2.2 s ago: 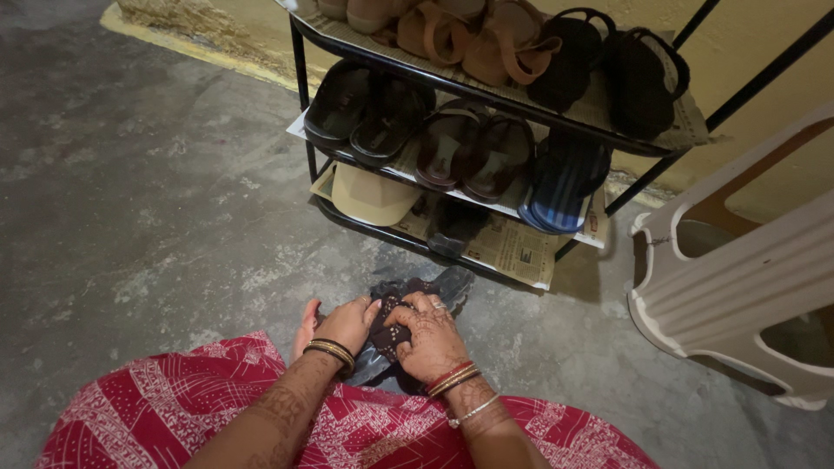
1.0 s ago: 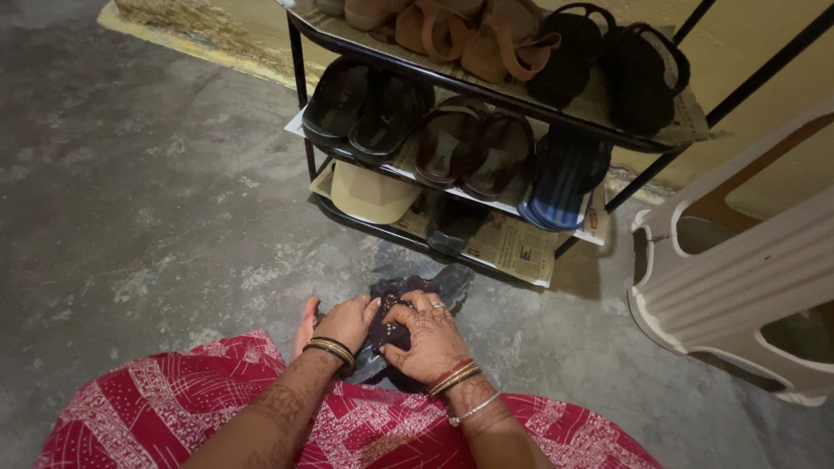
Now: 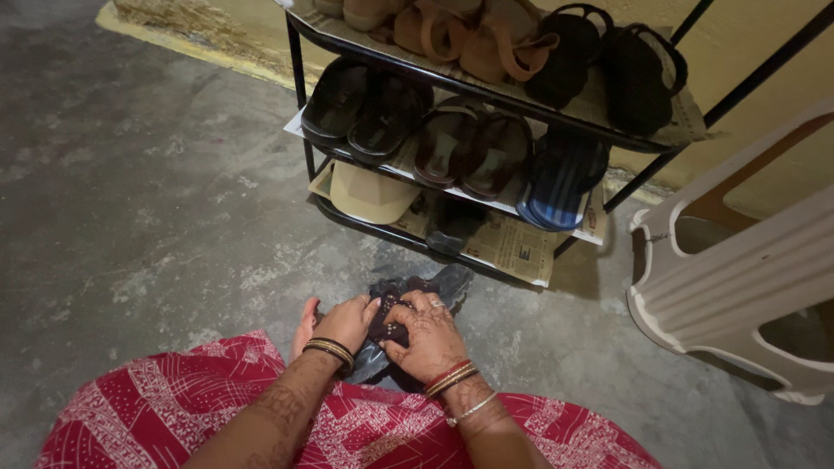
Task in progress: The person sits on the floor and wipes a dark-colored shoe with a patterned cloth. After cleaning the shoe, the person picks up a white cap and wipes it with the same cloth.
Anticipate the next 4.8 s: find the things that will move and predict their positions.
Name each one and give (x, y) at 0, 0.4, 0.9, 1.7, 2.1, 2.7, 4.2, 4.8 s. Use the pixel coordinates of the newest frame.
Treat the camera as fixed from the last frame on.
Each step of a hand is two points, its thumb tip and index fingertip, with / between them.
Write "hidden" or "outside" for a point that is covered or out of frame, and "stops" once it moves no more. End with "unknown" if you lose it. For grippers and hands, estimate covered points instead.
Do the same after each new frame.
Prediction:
dark patterned cloth: (396, 318) (396, 317) (397, 318) (397, 318) (404, 318) (403, 317) (402, 316) (422, 323)
right hand: (387, 348)/(390, 323) (387, 347)/(389, 322) (387, 347)/(389, 322) (386, 348)/(389, 321) (393, 341)/(396, 317) (394, 340)/(397, 316) (392, 339)/(395, 315) (405, 333)/(413, 312)

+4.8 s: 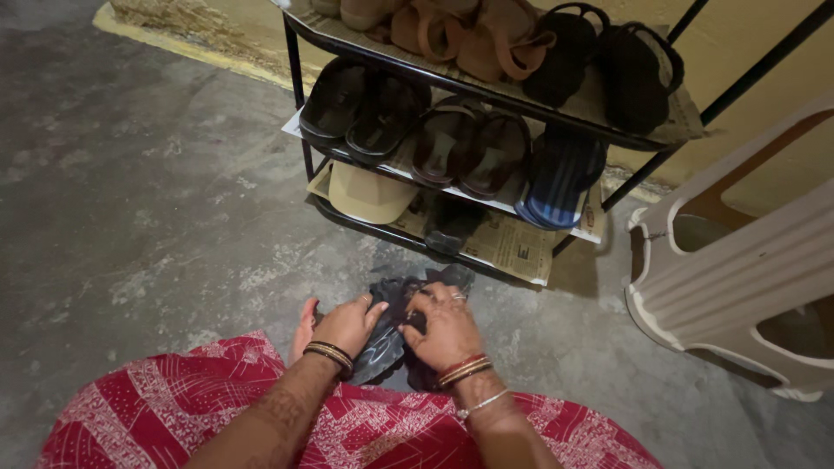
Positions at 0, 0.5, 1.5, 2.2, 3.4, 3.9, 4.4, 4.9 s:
dark grey shoe: (384, 334) (408, 321) (396, 316) (401, 321) (398, 327) (393, 327) (405, 311) (427, 307)
dark patterned cloth: (420, 323) (444, 340) (495, 318) (488, 338) (429, 285) (414, 303) (518, 313) (506, 305)
left hand: (383, 305)/(369, 306) (404, 332)/(392, 319) (371, 326)/(379, 306) (403, 298)/(397, 283) (409, 343)/(399, 344) (414, 345)/(407, 339) (413, 302)/(412, 302) (403, 290)/(411, 289)
right hand: (403, 333)/(411, 312) (453, 303)/(467, 293) (551, 271)/(547, 272) (498, 318)/(506, 304) (446, 292)/(434, 272) (429, 304)/(412, 289) (537, 296)/(535, 281) (524, 297)/(525, 277)

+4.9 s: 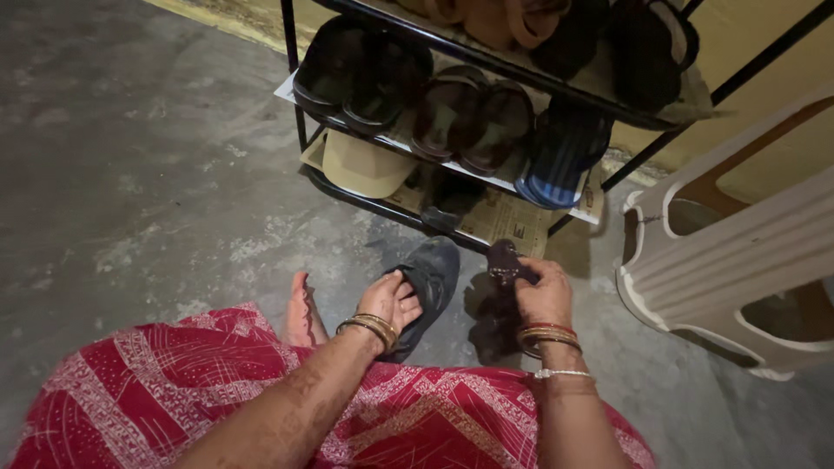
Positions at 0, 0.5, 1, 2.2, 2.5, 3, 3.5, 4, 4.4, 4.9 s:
dark grey shoe: (422, 289) (420, 291) (418, 285) (408, 307) (439, 325) (498, 264) (492, 232) (481, 228) (500, 222) (500, 222)
dark patterned cloth: (503, 289) (475, 326) (415, 318) (458, 328) (493, 335) (555, 280) (520, 244) (503, 238) (490, 272) (428, 306)
left hand: (399, 271)/(406, 271) (389, 279)/(401, 284) (383, 274)/(401, 292) (381, 284)/(393, 282) (382, 281)/(394, 281) (383, 281)/(393, 282) (393, 285)/(398, 290) (399, 296)/(400, 301) (396, 299)/(397, 305) (400, 290)/(408, 291)
right hand: (522, 281)/(523, 262) (464, 287)/(478, 300) (387, 324)/(394, 299) (407, 351)/(405, 329) (459, 359)/(457, 327) (518, 308)/(513, 286) (509, 244)/(510, 231) (505, 230)/(502, 220) (495, 257)/(502, 225) (447, 260)/(453, 248)

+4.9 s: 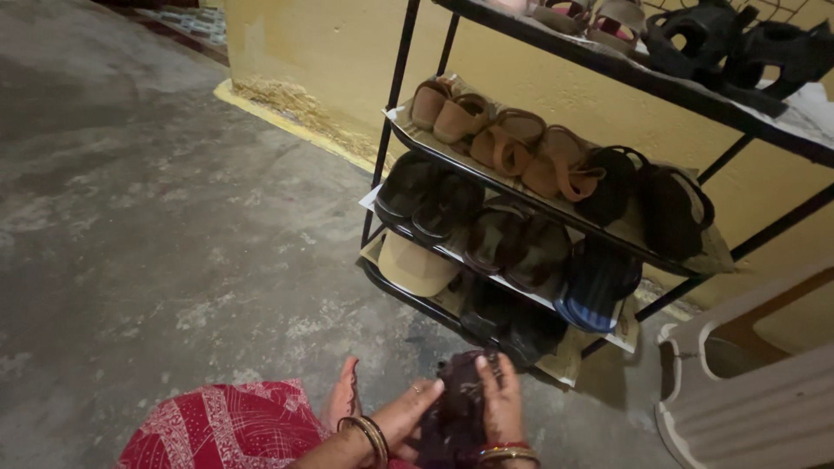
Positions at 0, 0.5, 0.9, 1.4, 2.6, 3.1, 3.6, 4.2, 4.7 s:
dark patterned cloth: (457, 408) (436, 412) (424, 362) (415, 308) (419, 389) (452, 445) (593, 437) (438, 410) (545, 348)
white hard-hat style cap: (417, 266) (417, 266) (417, 266) (417, 266) (413, 295) (422, 344) (427, 407) (459, 359) (478, 420)
left hand: (434, 387)/(440, 389) (426, 370)/(430, 374) (400, 332)/(397, 331) (400, 332)/(398, 329) (358, 316)/(363, 325) (358, 329)/(371, 353) (377, 358)/(385, 372) (390, 355)/(420, 371) (434, 411)/(444, 419)
right hand: (480, 363)/(486, 353) (424, 392)/(437, 368) (438, 317)/(441, 310) (440, 276)/(428, 277) (459, 349)/(440, 353) (482, 420)/(465, 417) (642, 404)/(635, 399) (401, 458)/(408, 391) (554, 334)/(547, 326)

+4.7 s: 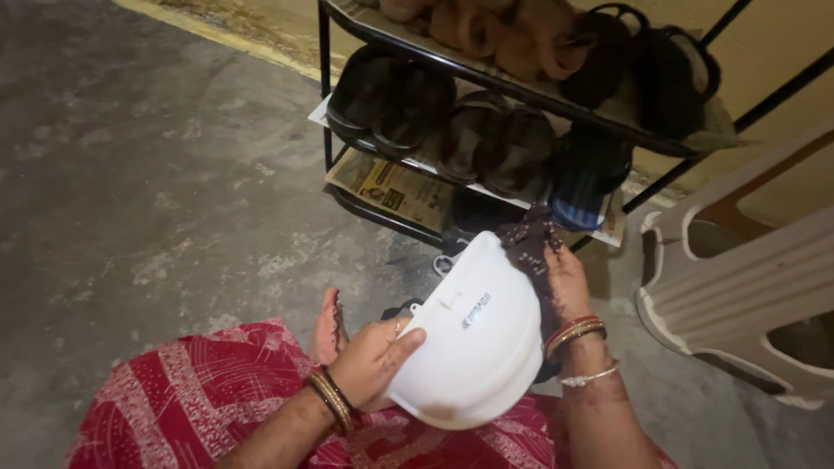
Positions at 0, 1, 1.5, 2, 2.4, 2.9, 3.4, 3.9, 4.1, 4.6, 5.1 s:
dark patterned cloth: (532, 254) (425, 300) (471, 275) (435, 285) (438, 277) (432, 277) stops
white hard-hat style cap: (467, 336) (410, 352) (418, 344) (411, 348) (417, 344) stops
left hand: (420, 332)/(432, 338) (366, 301)/(342, 286) (363, 304)/(341, 286) (366, 302)/(341, 284) stops
right hand: (540, 239)/(533, 232) (414, 308)/(427, 280) (472, 273)/(473, 250) (426, 316)/(432, 265) (431, 314)/(432, 254) (429, 312)/(423, 249) (427, 313)/(427, 242) stops

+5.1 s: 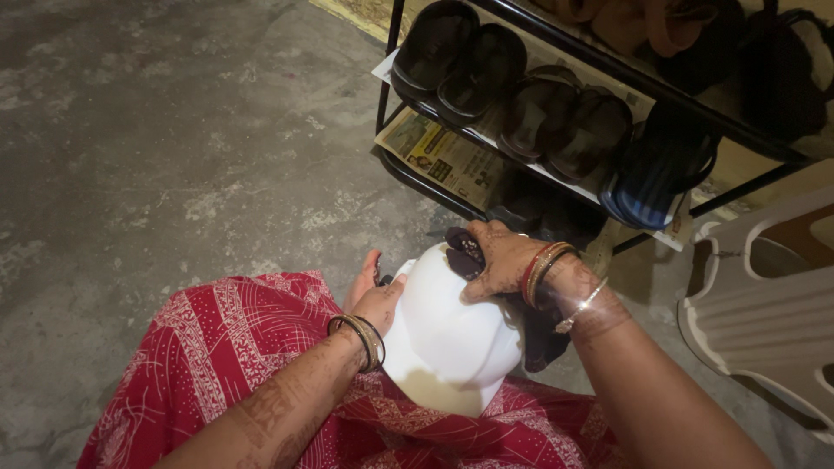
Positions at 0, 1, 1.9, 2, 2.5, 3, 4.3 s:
dark patterned cloth: (474, 259) (479, 255) (515, 259) (515, 258) (533, 299) (513, 275) (496, 272)
right hand: (467, 302)/(472, 229) (468, 279)/(474, 230) (494, 251)/(499, 244) (495, 251)/(502, 242) (518, 268)/(516, 260) (508, 298)/(490, 276) (492, 305)/(472, 287)

